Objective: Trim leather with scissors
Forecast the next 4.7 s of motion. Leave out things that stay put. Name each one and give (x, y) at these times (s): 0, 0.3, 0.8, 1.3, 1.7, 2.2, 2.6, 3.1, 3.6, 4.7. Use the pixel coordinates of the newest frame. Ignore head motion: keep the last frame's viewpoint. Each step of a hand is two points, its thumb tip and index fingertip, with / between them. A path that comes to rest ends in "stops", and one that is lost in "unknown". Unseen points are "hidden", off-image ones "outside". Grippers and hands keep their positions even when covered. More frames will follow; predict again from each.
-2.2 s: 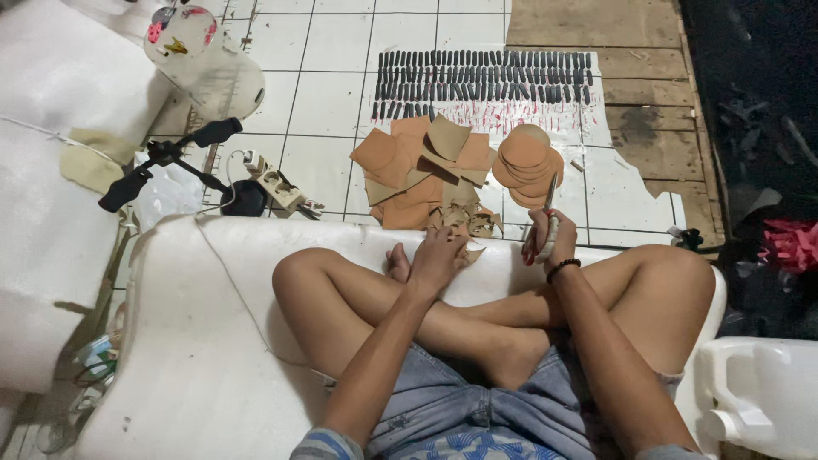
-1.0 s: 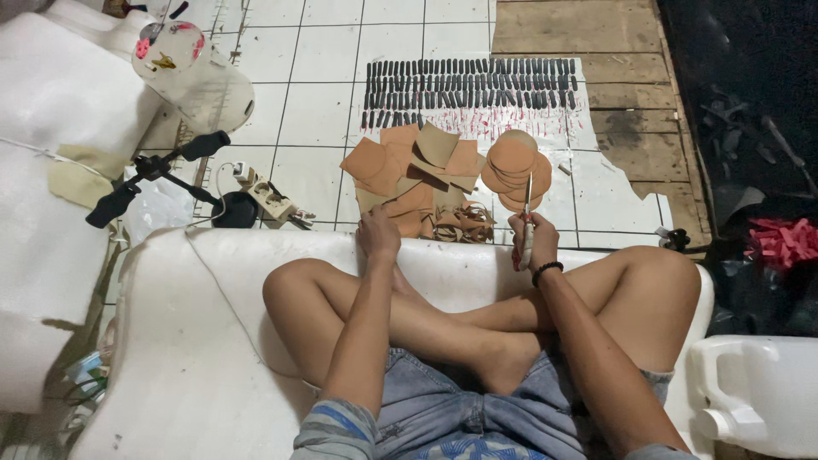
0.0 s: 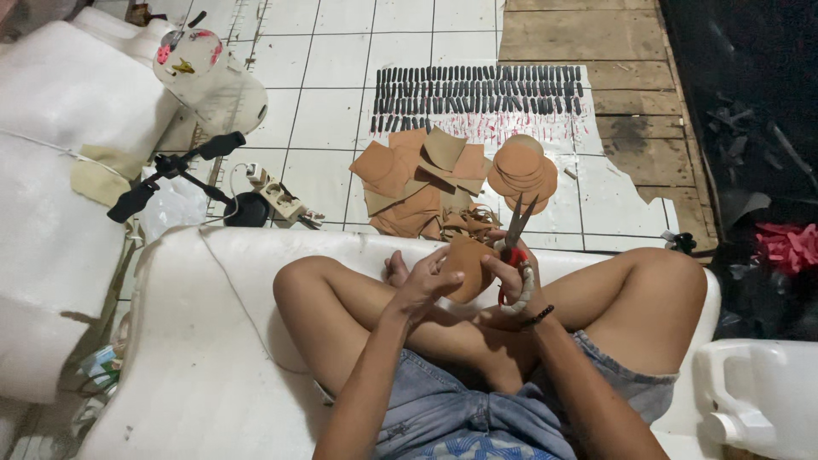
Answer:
red-handled scissors: (511, 245) (506, 247) (498, 249) (475, 263) stops
tan leather piece: (467, 267) (463, 264) (453, 256) (436, 245) (438, 245) (435, 245) stops
left hand: (469, 276)/(462, 241) (467, 261)/(461, 256) (458, 253)/(453, 260) (435, 238)/(433, 250) (436, 243)/(431, 264) (432, 242)/(427, 258) (433, 242)/(426, 254) (432, 239)/(424, 244) (439, 228)/(416, 235) (442, 243)/(400, 244)
right hand: (485, 258)/(493, 235) (483, 251)/(488, 233) (476, 265)/(477, 243) (464, 275)/(466, 273) (468, 274)/(471, 271) (467, 273)/(470, 270) (468, 277)/(468, 272) (468, 277)/(469, 274) (462, 278)/(463, 273) (463, 273)/(464, 271)

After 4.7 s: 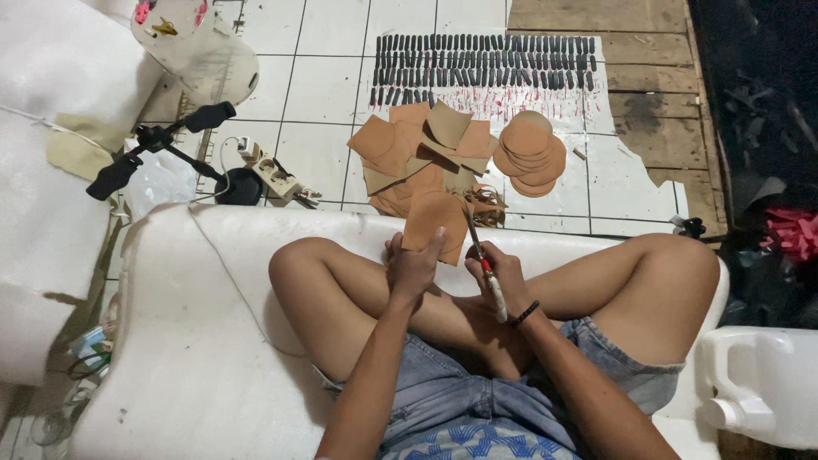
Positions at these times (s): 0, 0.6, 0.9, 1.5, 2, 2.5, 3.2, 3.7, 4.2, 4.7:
red-handled scissors: (481, 253) (482, 253) (483, 253) (483, 254) (483, 255) (484, 255) (483, 256) (495, 244) (507, 237) (499, 238)
tan leather piece: (435, 227) (436, 230) (435, 229) (436, 232) (434, 232) (434, 235) (433, 235) (440, 242) (465, 229) (453, 226)
left hand: (448, 229)/(401, 228) (445, 239)/(422, 230) (452, 232)/(427, 230) (442, 235)/(434, 232) (450, 235)/(439, 230) (451, 241)/(440, 228) (443, 239)/(436, 223) (440, 255)/(441, 245) (485, 271)/(483, 240) (463, 236)/(465, 256)
right hand: (467, 259)/(469, 257) (467, 259)/(469, 255) (468, 260)/(470, 256) (469, 259)/(470, 256) (470, 263)/(472, 259) (469, 261)/(471, 257) (470, 263)/(473, 260) (481, 245)/(472, 251) (490, 237)/(492, 252) (481, 239)/(484, 249)

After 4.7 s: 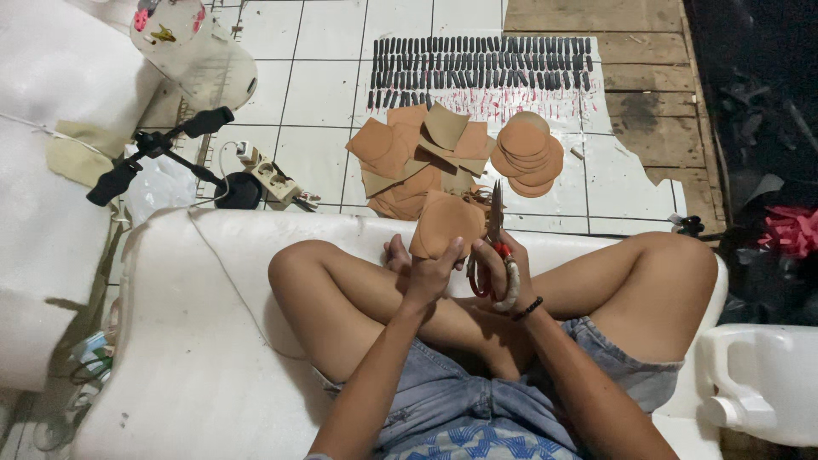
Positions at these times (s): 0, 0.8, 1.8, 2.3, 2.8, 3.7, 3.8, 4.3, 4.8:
red-handled scissors: (495, 238) (465, 249) (469, 252) stops
tan leather piece: (449, 226) (426, 223) stops
left hand: (458, 236)/(461, 256) (442, 228)/(445, 244) (439, 227)/(432, 244) (446, 229)/(447, 254) (442, 226)/(441, 256) (444, 231)/(442, 264) (446, 234)/(443, 260) (452, 229)/(414, 237) (444, 230)/(442, 257)
right hand: (477, 239)/(480, 249) (457, 255)/(449, 265) (458, 254)/(457, 262) (463, 253)/(459, 260) stops

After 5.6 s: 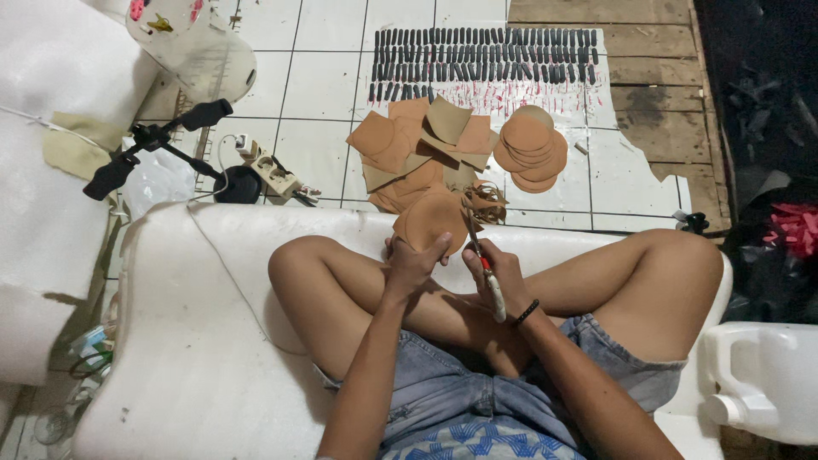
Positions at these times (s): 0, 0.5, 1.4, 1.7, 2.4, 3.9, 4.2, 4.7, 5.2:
red-handled scissors: (478, 249) (477, 251) (502, 236) (503, 235) (475, 243) (472, 250) stops
tan leather piece: (432, 224) (428, 222) (461, 240) (462, 229) (438, 218) (427, 216) stops
left hand: (449, 233)/(445, 247) (443, 233)/(440, 243) (457, 242)/(448, 245) (477, 246)/(465, 236) (447, 228)/(424, 227) (423, 228)/(410, 219) (444, 223)/(429, 233) (444, 231)/(422, 244) (438, 228)/(433, 244)
right hand: (467, 252)/(467, 255) (464, 253)/(468, 256) (487, 239)/(488, 252) (486, 234)/(489, 247) (465, 246)/(455, 254) (461, 252)/(464, 257) stops

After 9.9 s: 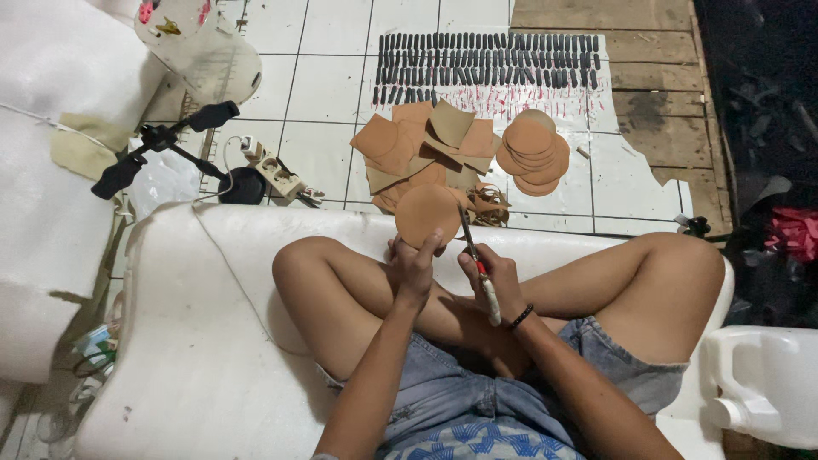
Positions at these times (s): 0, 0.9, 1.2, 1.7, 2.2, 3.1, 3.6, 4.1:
left hand: (439, 229)/(435, 242) (457, 226)/(440, 238) (446, 228)/(433, 253) (447, 222)/(444, 249) (455, 232)/(424, 240) (439, 225)/(430, 237) (451, 233)/(432, 230) (446, 232)/(431, 240)

